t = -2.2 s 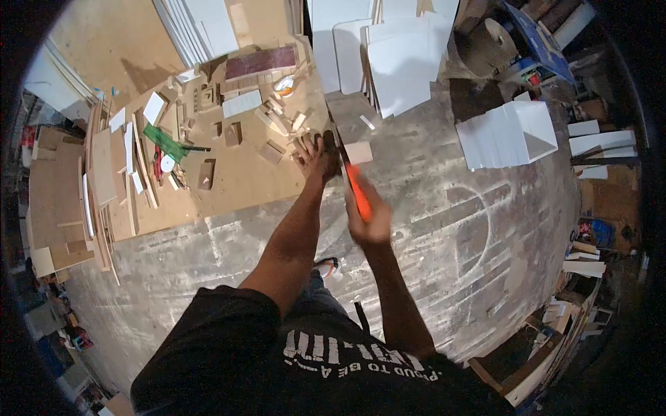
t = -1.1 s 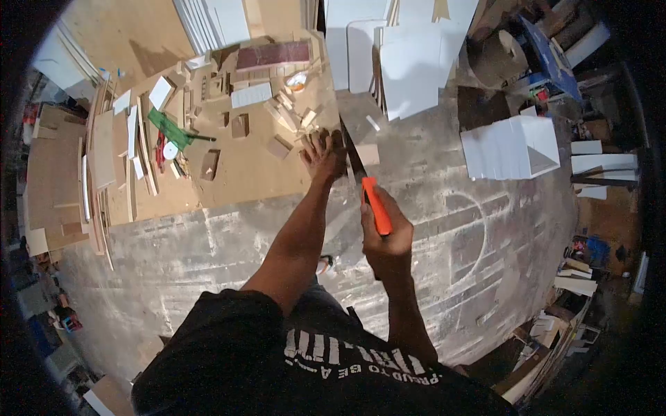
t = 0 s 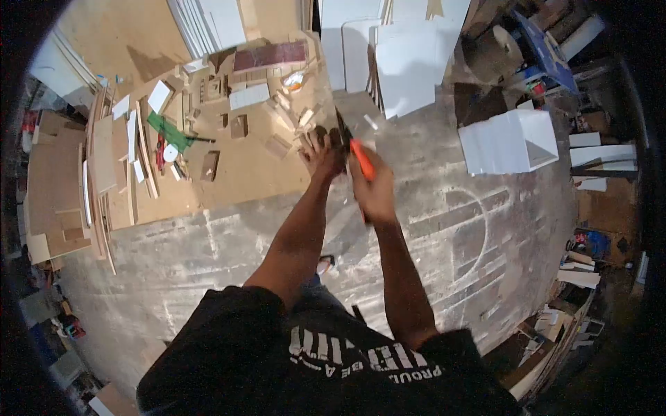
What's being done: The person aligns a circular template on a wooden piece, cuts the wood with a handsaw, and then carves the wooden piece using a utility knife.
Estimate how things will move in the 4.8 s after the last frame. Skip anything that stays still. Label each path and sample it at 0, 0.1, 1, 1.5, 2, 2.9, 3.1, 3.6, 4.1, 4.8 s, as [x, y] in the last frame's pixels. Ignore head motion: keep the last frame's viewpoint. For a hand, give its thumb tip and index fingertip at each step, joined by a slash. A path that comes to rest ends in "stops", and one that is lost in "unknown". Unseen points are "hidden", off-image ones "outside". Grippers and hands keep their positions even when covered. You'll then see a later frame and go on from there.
handsaw with orange handle: [353, 149] [370, 184] [359, 162] [350, 137] [351, 142] [351, 139] [372, 182] [370, 180] [364, 167] [383, 213]
right hand: [356, 165]/[362, 150] [371, 198]/[378, 179] [360, 177]/[365, 160] [349, 147]/[352, 136] [350, 152]/[354, 142] [349, 146]/[355, 138] [372, 200]/[378, 182] [369, 201]/[376, 182] [362, 179]/[369, 162] [383, 235]/[391, 211]

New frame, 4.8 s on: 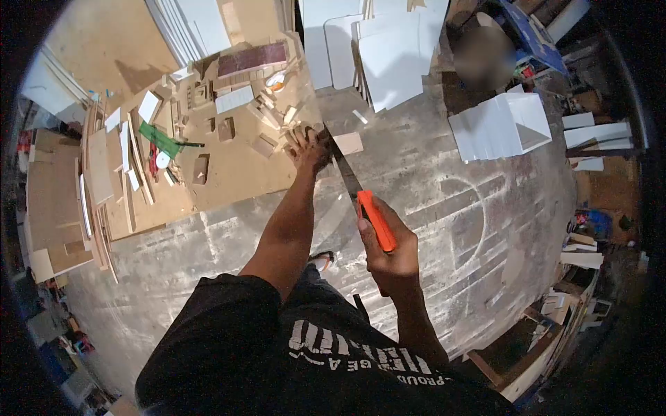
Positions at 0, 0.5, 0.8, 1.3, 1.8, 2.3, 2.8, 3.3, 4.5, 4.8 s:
handsaw with orange handle: [362, 198] [359, 190] [336, 149] [396, 238] [426, 230] [377, 66] [119, 167] [106, 179] stops
small flat wooden board: [348, 144] [346, 145] [336, 146] [321, 149] [323, 152] [283, 200] [188, 263] [146, 277] [203, 162] [245, 178]
white circular template: [162, 160] [162, 160] [162, 160] [162, 160] [162, 160] [162, 160] [162, 160] [162, 160] [223, 152] [251, 153]
left hand: [327, 143]/[312, 130] [325, 145]/[310, 131] [324, 146]/[308, 130] [310, 142]/[307, 133] [320, 160]/[327, 146] [272, 179]/[266, 165] [179, 256]/[182, 247] [144, 281]/[142, 275] [197, 159]/[200, 150] [230, 156]/[236, 144]
right hand: [363, 219]/[370, 196] [358, 209]/[364, 186] [333, 163]/[338, 156] [405, 263]/[417, 243] [438, 262]/[459, 241] [420, 161]/[437, 106] [140, 206]/[129, 204] [123, 216]/[112, 214] [224, 153]/[221, 138] [251, 163]/[247, 138]

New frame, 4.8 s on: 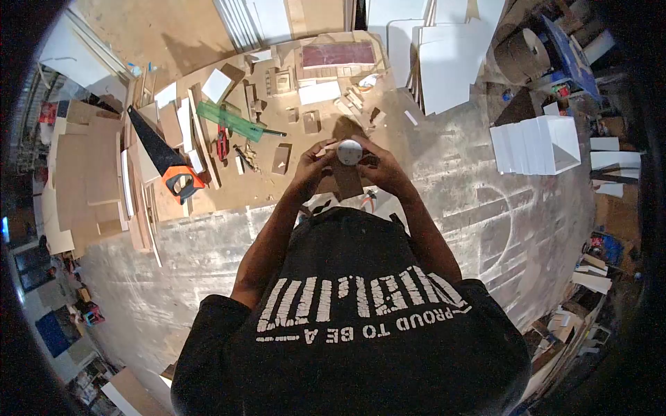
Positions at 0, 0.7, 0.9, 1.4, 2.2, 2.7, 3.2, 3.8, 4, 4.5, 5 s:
small flat wooden board: [348, 177] [320, 160] [314, 163] [311, 147] [317, 148] [324, 167] [330, 179] [328, 175] [322, 178] [320, 179] [322, 165]
white circular template: [349, 152] [328, 145] [323, 145] [323, 149] [322, 153] [312, 152] [319, 160] [319, 159] [318, 159] [317, 160] [318, 147]
left hand: [333, 153]/[337, 142] [317, 149]/[322, 137] [310, 150]/[315, 138] [308, 154]/[305, 141] [312, 159]/[309, 143] [306, 155]/[304, 142] [310, 161]/[312, 150] [313, 161]/[312, 152] [312, 162]/[311, 151] [314, 161]/[311, 152] [273, 179]/[269, 173]
right hand: [356, 164]/[354, 139] [323, 156]/[341, 144] [314, 159]/[334, 147] [316, 157]/[336, 149] [320, 164]/[331, 147] [319, 187]/[332, 159] [330, 196]/[340, 175] [322, 182]/[330, 157] [314, 170]/[326, 147] [307, 171]/[322, 154] [312, 156]/[328, 140]

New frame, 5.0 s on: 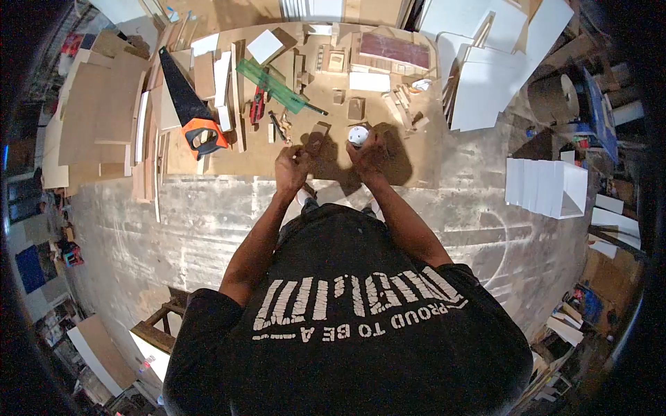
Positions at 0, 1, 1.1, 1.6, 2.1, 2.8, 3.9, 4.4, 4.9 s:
small rectangular wooden block: [356, 108] [370, 95] [379, 99] [368, 164] [365, 162] [365, 159] [363, 161] [376, 153] [374, 158]
left hand: [306, 155]/[302, 149] [277, 188]/[276, 185] [285, 183]/[284, 179] [347, 177]/[347, 166] [365, 177]/[358, 151] [365, 175]/[357, 151] [348, 167]/[341, 169] [334, 170]/[334, 175] [335, 176]/[331, 174]
right hand: [350, 143]/[370, 131] [379, 88]/[368, 80] [389, 92]/[374, 84] [373, 162]/[375, 156] [370, 158]/[374, 153] [370, 163]/[373, 153] [369, 163]/[374, 158] [370, 164]/[375, 157] [361, 169]/[373, 151]

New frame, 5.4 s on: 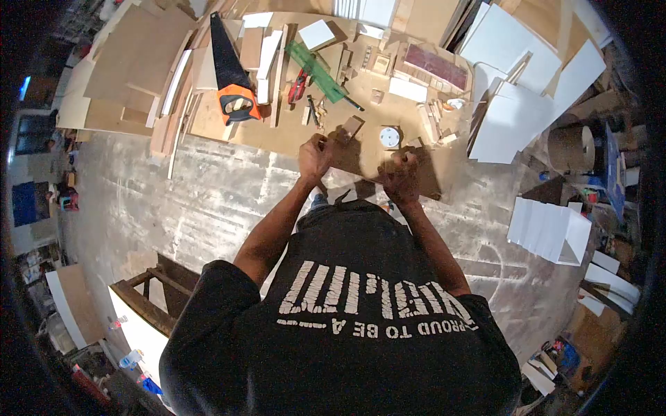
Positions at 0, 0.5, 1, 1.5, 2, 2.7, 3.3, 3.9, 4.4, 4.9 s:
small flat wooden board: [386, 156] [386, 156] [386, 156] [386, 156] [399, 159] [399, 158] [392, 160] stops
small rectangular wooden block: [401, 159] [399, 163] [412, 178] hidden hidden hidden hidden hidden hidden hidden
left hand: [331, 144]/[325, 143] [325, 137]/[320, 135] [377, 161]/[371, 152] [401, 158]/[385, 136] [403, 157]/[386, 138] [402, 159]/[390, 140] [395, 175]/[396, 145] [395, 172]/[399, 144] [390, 171]/[381, 143] [380, 166]/[380, 147]
right hand: [381, 168]/[391, 157] [385, 169]/[392, 159] [406, 181]/[422, 171] [409, 188]/[418, 172] [414, 186]/[415, 164] [403, 174]/[407, 155] [397, 175]/[401, 160] [398, 154]/[403, 130] [394, 149]/[398, 127] [394, 147]/[397, 126]

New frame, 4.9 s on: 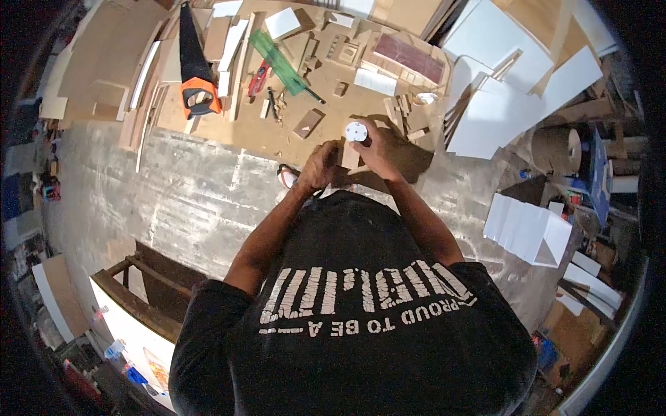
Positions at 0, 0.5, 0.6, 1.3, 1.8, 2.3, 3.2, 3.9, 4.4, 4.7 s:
red utility knife: [258, 79] [258, 79] [258, 79] [258, 79] [258, 79] [258, 79] [258, 79] [261, 75] [263, 72] [302, 119]
tiny wooden piece: hidden hidden hidden hidden [275, 90] [280, 130] [253, 137] [202, 118] [212, 115] [255, 125]
left hand: [338, 162]/[338, 143] [333, 160]/[336, 142] [333, 160]/[335, 141] [281, 92]/[279, 91] [277, 96]/[279, 86] [289, 141]/[288, 123] [251, 132]/[254, 132] [200, 118]/[204, 117] [213, 116]/[213, 113] [264, 126]/[270, 118]
right hand: [352, 144]/[357, 121] [345, 142]/[352, 119] [345, 143]/[352, 119] [370, 151]/[393, 136] [336, 120]/[339, 108] [284, 130]/[292, 133] [260, 142]/[263, 138] [251, 73]/[257, 66] [256, 82]/[268, 75] [297, 123]/[301, 114]

